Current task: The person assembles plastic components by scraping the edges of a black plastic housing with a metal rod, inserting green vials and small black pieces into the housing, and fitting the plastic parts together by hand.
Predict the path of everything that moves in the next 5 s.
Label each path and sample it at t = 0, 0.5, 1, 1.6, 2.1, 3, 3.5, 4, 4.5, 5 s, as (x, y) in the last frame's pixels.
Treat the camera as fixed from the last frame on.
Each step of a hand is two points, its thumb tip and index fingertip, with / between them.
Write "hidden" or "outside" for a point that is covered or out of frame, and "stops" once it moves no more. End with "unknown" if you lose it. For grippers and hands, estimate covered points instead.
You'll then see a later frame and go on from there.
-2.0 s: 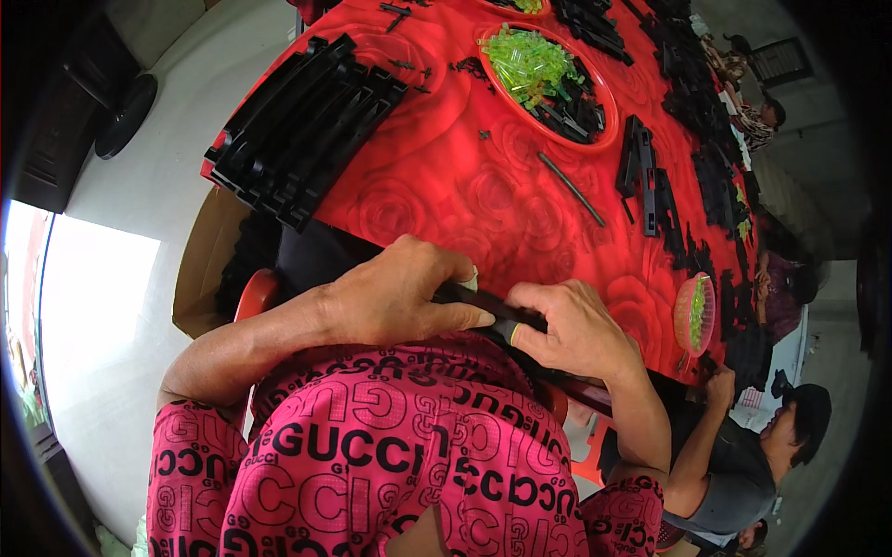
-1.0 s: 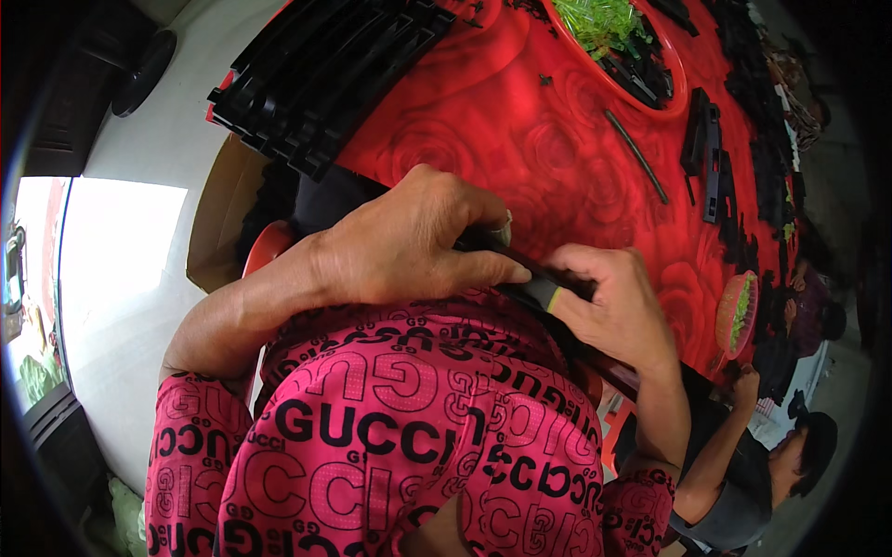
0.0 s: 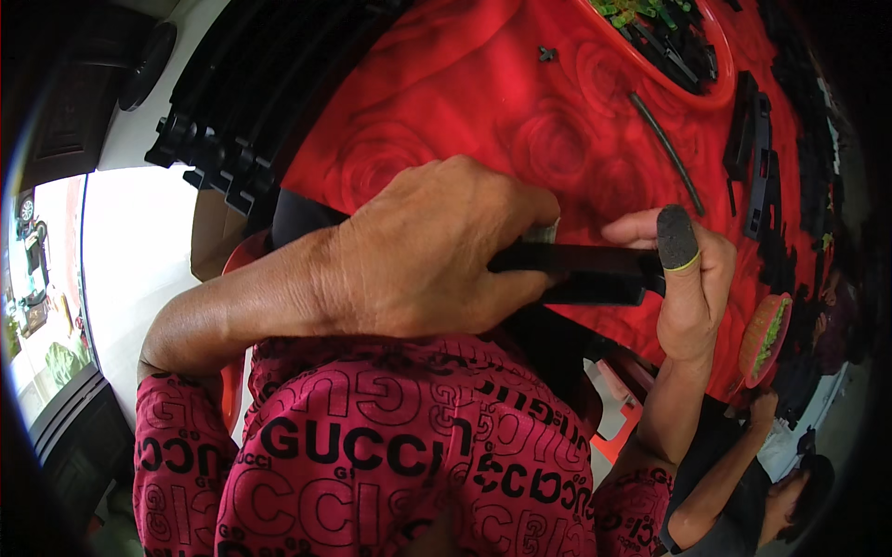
long black plastic housing: (546, 267) (582, 227) (597, 203) (550, 206) (547, 214) (554, 183) (553, 193) (554, 198) (543, 178) (543, 178)
small flat black plastic piece: hidden hidden hidden hidden hidden hidden hidden hidden (613, 78) (561, 52)
left hand: (521, 278)/(519, 247) (565, 257)/(550, 226) (564, 236)/(553, 182) (521, 242)/(550, 169) (523, 255)/(543, 185) (517, 222)/(546, 151) (522, 242)/(537, 166) (518, 249)/(540, 171) (535, 123)/(530, 106) (532, 72)/(542, 97)
right hand: (659, 217)/(614, 230) (681, 162)/(641, 210) (686, 159)/(642, 206) (624, 234)/(620, 189) (593, 230)/(596, 198) (662, 61)/(658, 42) (672, 61)/(669, 51) (661, 70)/(655, 56) (641, 98)/(627, 69) (616, 69)/(604, 13)

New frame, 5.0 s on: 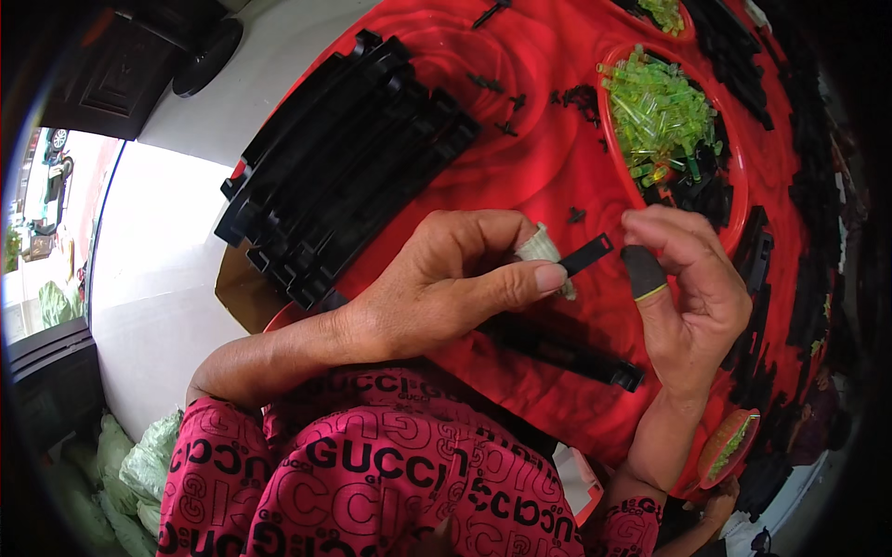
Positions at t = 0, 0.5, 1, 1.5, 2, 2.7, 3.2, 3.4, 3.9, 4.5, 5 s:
long black plastic housing: (537, 343) (537, 343) (541, 346) (553, 410) (548, 476) (528, 490) (527, 472) (535, 459) (540, 408) (520, 419) (521, 423)
small flat black plastic piece: (584, 256) (576, 278) (628, 328) (663, 350) (672, 458) (662, 465) (632, 439) (638, 418) (667, 384) hidden hidden
left hand: (555, 279)/(559, 287) (545, 298)/(539, 282) (517, 352)/(539, 302) (519, 431)/(541, 381) (518, 465)/(533, 434) (514, 478)/(503, 448) (518, 460)/(475, 432) (520, 449)/(488, 420) (514, 425)/(523, 384) (492, 421)/(495, 399) (487, 424)/(478, 409)
right hand: (625, 263)/(631, 219) (595, 301)/(588, 254) (648, 336)/(646, 331) (670, 368)/(678, 355) (653, 491)/(698, 474) (653, 497)/(683, 483) (637, 464)/(657, 453) (649, 442)/(664, 431) (681, 404)/(689, 391) (565, 433)/(575, 423) (558, 440)/(569, 427)

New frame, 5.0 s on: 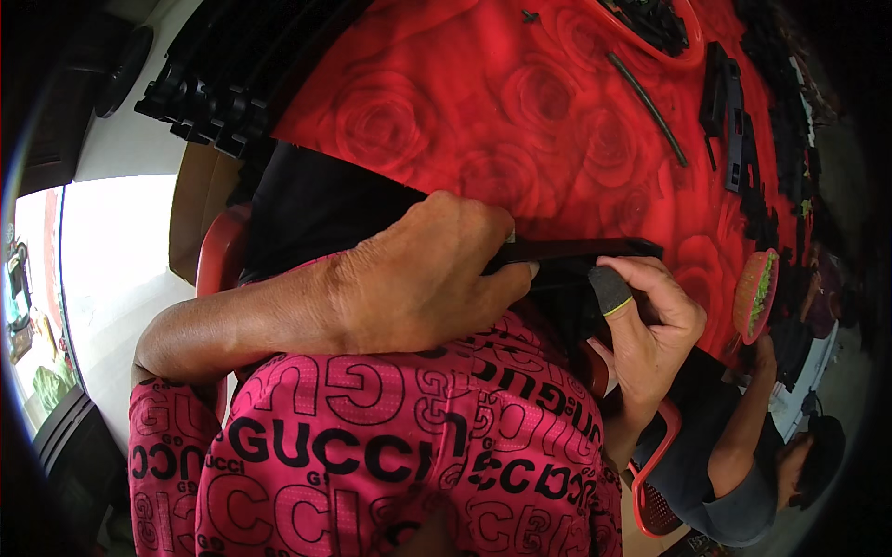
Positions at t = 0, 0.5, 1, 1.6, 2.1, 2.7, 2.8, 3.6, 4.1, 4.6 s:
long black plastic housing: (549, 259) (552, 263) (557, 261) (563, 268) (564, 278) (561, 276) (564, 276) (565, 277) (571, 274) (609, 218)
left hand: (508, 275)/(489, 263) (524, 276)/(509, 271) (534, 279)/(509, 283) (535, 296)/(520, 288) (543, 305)/(532, 294) (541, 296)/(519, 290) (543, 296)/(516, 291) (542, 298)/(506, 293) (549, 294)/(517, 291) (566, 244)/(542, 244)
right hand: (598, 279)/(607, 255) (596, 283)/(602, 262) (606, 296)/(612, 267) (619, 294)/(623, 277) (617, 308)/(625, 296) (604, 300)/(624, 294) (601, 300)/(624, 297) (599, 296)/(627, 297) (627, 306)/(636, 290) (653, 271)/(682, 240)

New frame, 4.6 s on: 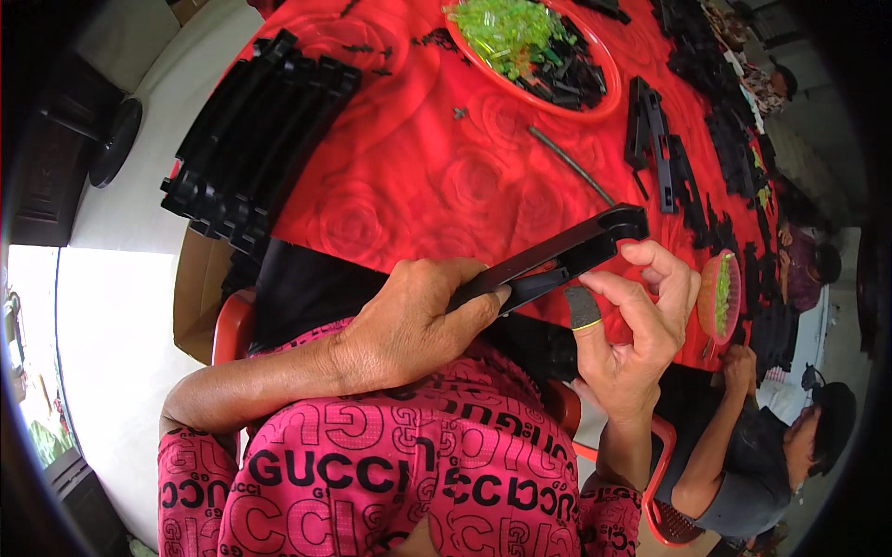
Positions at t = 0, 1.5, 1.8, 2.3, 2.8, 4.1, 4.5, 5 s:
long black plastic housing: (532, 269) (484, 214) (482, 212) (489, 207) (493, 215) (522, 311) (520, 286) (520, 290)
left hand: (497, 296)/(484, 300) (459, 211)/(445, 205) (456, 225)/(440, 202) (471, 221)/(461, 189) (471, 228)/(463, 190) (501, 327)/(481, 315) (503, 304)/(480, 291) (499, 308)/(482, 295)
right hand: (577, 302)/(595, 272) (607, 238)/(577, 219) (552, 215)/(546, 190) (548, 231)/(530, 194) (524, 229)/(528, 180) (571, 318)/(568, 271) (577, 325)/(576, 279) (607, 279)/(610, 221)

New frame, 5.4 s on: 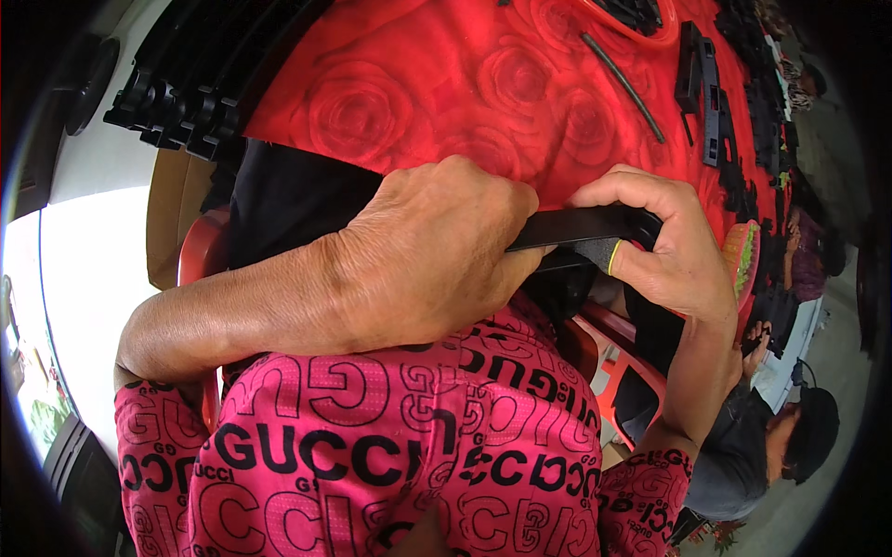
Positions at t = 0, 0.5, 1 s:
long black plastic housing: (549, 233) (533, 241) (530, 239)
left hand: (527, 251)/(502, 233) (516, 256)/(489, 247) (515, 253)/(494, 233)
right hand: (614, 249)/(580, 207) (591, 254)/(566, 224) (583, 255)/(561, 226)

